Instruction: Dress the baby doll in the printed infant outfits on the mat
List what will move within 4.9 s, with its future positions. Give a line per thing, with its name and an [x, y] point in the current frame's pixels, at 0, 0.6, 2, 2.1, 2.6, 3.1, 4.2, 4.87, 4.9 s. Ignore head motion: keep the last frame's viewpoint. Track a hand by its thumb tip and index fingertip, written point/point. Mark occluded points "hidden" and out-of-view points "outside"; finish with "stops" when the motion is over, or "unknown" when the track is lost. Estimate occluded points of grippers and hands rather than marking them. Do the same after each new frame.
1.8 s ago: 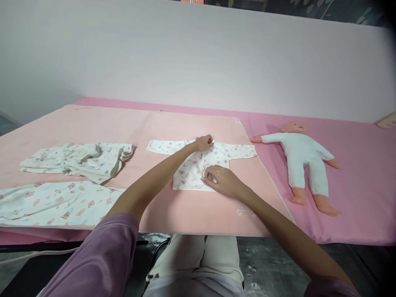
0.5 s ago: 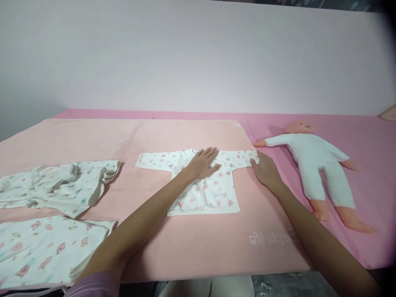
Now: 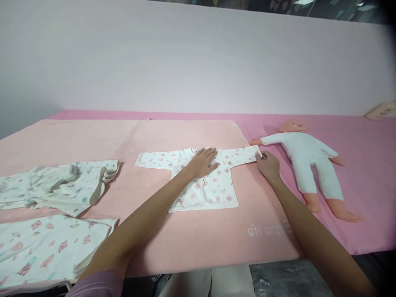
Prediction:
white printed baby shirt: [205, 178] [205, 179] [198, 176] [200, 177] [202, 177] [197, 179] [193, 184] [194, 178] [194, 178]
left hand: [219, 164]/[219, 152] [219, 164]/[221, 153] [177, 222]/[180, 203] [184, 213]/[182, 200] [197, 207]/[194, 208] [154, 192]/[151, 199] [167, 209]/[161, 187] [185, 189]/[184, 179] [188, 182]/[186, 174]
right hand: [257, 154]/[257, 157] [259, 155]/[259, 151] [201, 185]/[200, 178] [198, 168]/[199, 164] [187, 163]/[202, 159] [178, 146]/[185, 155] [171, 168]/[181, 150] [194, 209]/[202, 203] [195, 209]/[203, 204]

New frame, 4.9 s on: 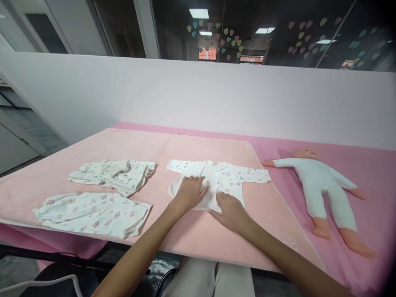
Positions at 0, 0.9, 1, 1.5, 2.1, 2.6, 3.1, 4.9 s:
white printed baby shirt: [212, 183] [214, 184] [214, 184] [220, 185] [219, 186] stops
left hand: [207, 185]/[205, 179] [224, 171]/[219, 172] [224, 170]/[218, 172] [239, 161]/[236, 166] [233, 168]/[233, 160] [221, 205]/[223, 194] [212, 221]/[214, 214] [285, 167]/[278, 161]
right hand: [210, 208]/[217, 206] [223, 204]/[224, 207] [224, 205]/[225, 209] [271, 197]/[278, 202] [242, 208]/[235, 190] [238, 218]/[236, 217] [234, 217]/[232, 214] unknown

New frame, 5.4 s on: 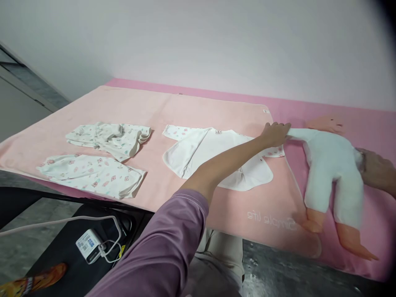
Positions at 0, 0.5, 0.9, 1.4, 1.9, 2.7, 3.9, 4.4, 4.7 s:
white printed baby shirt: [213, 152] [213, 152] [213, 152] [213, 152] [201, 159] [200, 157] [231, 161] [235, 161] [238, 165]
baby doll: [334, 158] [298, 150] [224, 147] [225, 152] [226, 148] [226, 148] [211, 148] stops
left hand: [291, 135]/[287, 131] [247, 128]/[244, 124] [195, 133]/[191, 128] [176, 109]/[187, 119] [200, 141]/[196, 139] [191, 131]/[193, 131] [197, 130]/[195, 125] [199, 129]/[196, 125] [243, 143]/[245, 133]

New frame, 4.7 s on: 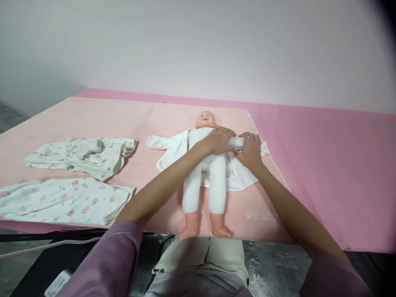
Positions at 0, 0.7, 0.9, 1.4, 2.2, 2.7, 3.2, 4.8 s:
white printed baby shirt: [230, 167] [228, 168] [228, 167] [231, 162] [227, 158] [205, 153] [212, 146] [215, 145]
baby doll: [205, 154] [204, 157] [203, 157] [204, 154] [214, 144] stops
left hand: [233, 147]/[233, 136] [235, 134]/[228, 134] [231, 138]/[226, 138] [233, 134]/[227, 133] [188, 137]/[197, 129] [169, 146]/[165, 144] [161, 139]/[158, 132] [177, 141]/[178, 132]
right hand: [235, 147]/[240, 139] [229, 153]/[235, 155] [236, 149]/[243, 152] [249, 143]/[252, 147] [237, 144]/[238, 148] [240, 144]/[240, 144] [247, 146]/[252, 137] [246, 139]/[245, 136]

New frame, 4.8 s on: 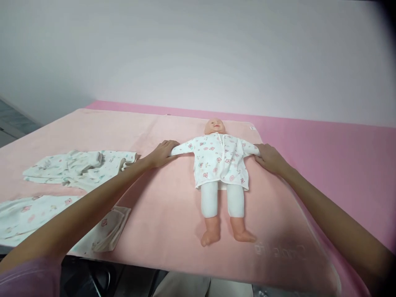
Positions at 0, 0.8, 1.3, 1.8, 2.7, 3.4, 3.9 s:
left hand: [180, 156]/[181, 146] [171, 147]/[165, 150] [193, 160]/[188, 152] [200, 185]/[201, 186] [213, 137]/[214, 135] [207, 134]/[207, 141] [221, 179]/[212, 169]
right hand: [253, 155]/[251, 151] [268, 153]/[272, 156] [246, 167]/[249, 161] [235, 184]/[235, 187] [226, 130]/[224, 137] [227, 136]/[225, 144] [227, 178]/[234, 173]

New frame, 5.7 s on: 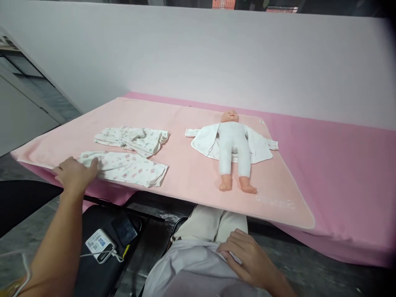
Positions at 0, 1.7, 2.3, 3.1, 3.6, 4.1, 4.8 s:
white printed baby pants: hidden [260, 125] [262, 139] [243, 140] [250, 131] [249, 132] [257, 127]
right hand: [227, 268]/[218, 260] [302, 100]/[303, 85] [312, 112]/[305, 109] [267, 132]/[268, 130] [260, 136]/[258, 127] [259, 138]/[257, 129] [264, 124]/[260, 119]

